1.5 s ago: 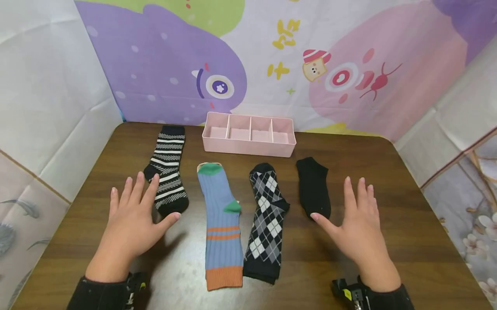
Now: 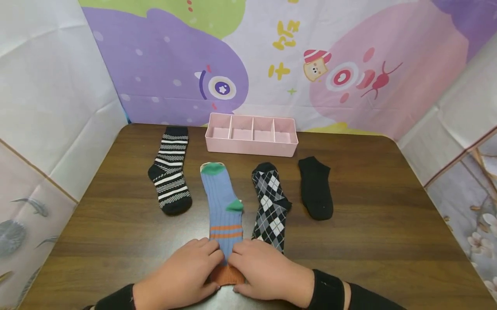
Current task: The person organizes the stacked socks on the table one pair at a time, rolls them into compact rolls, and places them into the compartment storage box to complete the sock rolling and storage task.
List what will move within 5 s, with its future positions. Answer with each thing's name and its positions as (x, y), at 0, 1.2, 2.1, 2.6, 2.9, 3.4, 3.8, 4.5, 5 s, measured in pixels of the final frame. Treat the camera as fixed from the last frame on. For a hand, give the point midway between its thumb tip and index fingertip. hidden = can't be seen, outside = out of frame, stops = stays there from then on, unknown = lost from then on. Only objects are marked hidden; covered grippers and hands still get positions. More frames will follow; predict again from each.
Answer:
left hand: (221, 268) (219, 260) (222, 250) (219, 252) (220, 244) (223, 250) (220, 238) (221, 243) (221, 236)
right hand: (232, 272) (235, 260) (233, 247) (229, 248) (225, 248) (231, 242) stops

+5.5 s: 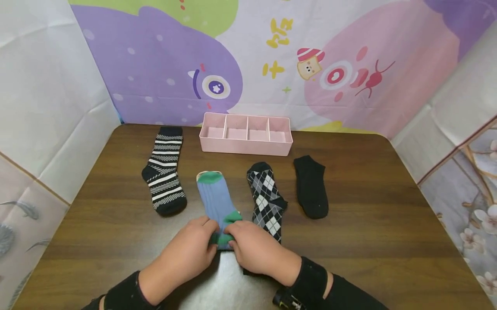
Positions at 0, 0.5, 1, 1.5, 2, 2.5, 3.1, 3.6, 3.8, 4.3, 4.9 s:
blue socks with orange stripes and green toes: (218, 213) (218, 214) (218, 214) (219, 218) (218, 217) (219, 220) (219, 217) (219, 219) (218, 224) stops
left hand: (216, 236) (215, 237) (213, 236) (213, 235) (213, 230) (216, 232) (213, 226) (211, 224) (212, 227) (216, 231) (213, 228)
right hand: (225, 235) (222, 237) (223, 234) (221, 231) (221, 232) (222, 226) (220, 227) (220, 223) stops

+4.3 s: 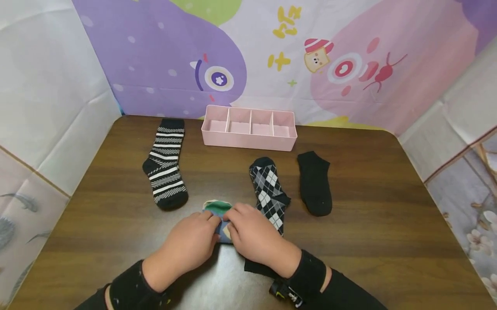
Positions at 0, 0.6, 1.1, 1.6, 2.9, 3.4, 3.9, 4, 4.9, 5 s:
left hand: (218, 227) (214, 224) (214, 222) (213, 213) (215, 216) (213, 213) (213, 212) (213, 212) (209, 214) (209, 215)

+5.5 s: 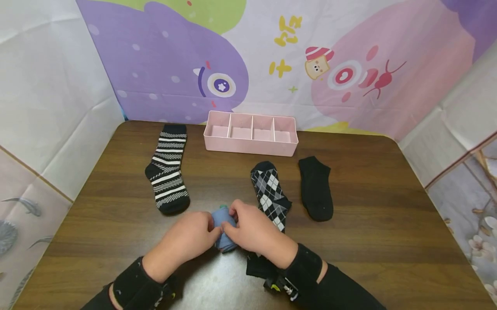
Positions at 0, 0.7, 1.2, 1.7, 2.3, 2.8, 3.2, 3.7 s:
blue socks with orange stripes and green toes: (223, 226) (226, 220) (225, 220) (224, 220) (224, 220) (222, 217) (227, 173) (225, 126)
left hand: (215, 229) (219, 230) (205, 184) (194, 128) (205, 130) (208, 130) (207, 130) (203, 134)
right hand: (226, 216) (226, 213) (225, 212) (225, 214) (226, 217) (227, 213) (228, 167) (228, 113)

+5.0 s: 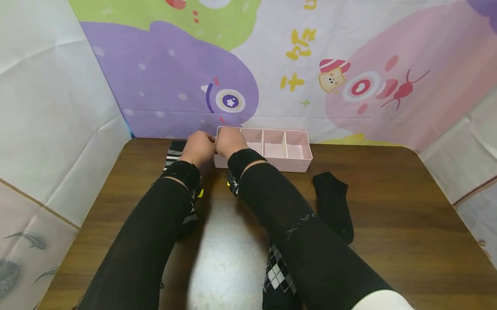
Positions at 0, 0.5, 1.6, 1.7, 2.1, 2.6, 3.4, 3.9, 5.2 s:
black and gray argyle socks: (276, 267) (276, 267) (276, 267) (276, 267) (276, 267) (297, 261) (283, 262) (279, 262) (281, 254)
left hand: (215, 149) (213, 149) (247, 162) (256, 187) (276, 274) (275, 289) (261, 286) stops
right hand: (219, 146) (222, 150) (271, 186) (273, 197) (283, 245) (283, 286) (267, 288) (265, 285) (271, 279)

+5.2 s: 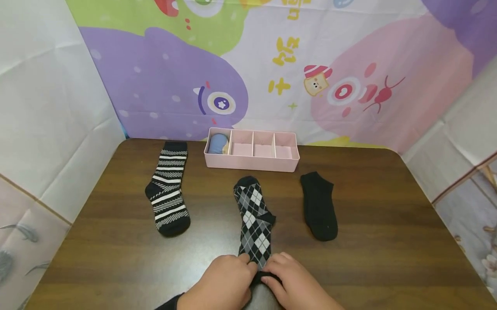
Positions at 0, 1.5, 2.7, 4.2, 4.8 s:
left hand: (248, 275) (250, 273) (246, 268) (248, 265) (246, 261)
right hand: (258, 272) (257, 273) (255, 273) (252, 261) (253, 263)

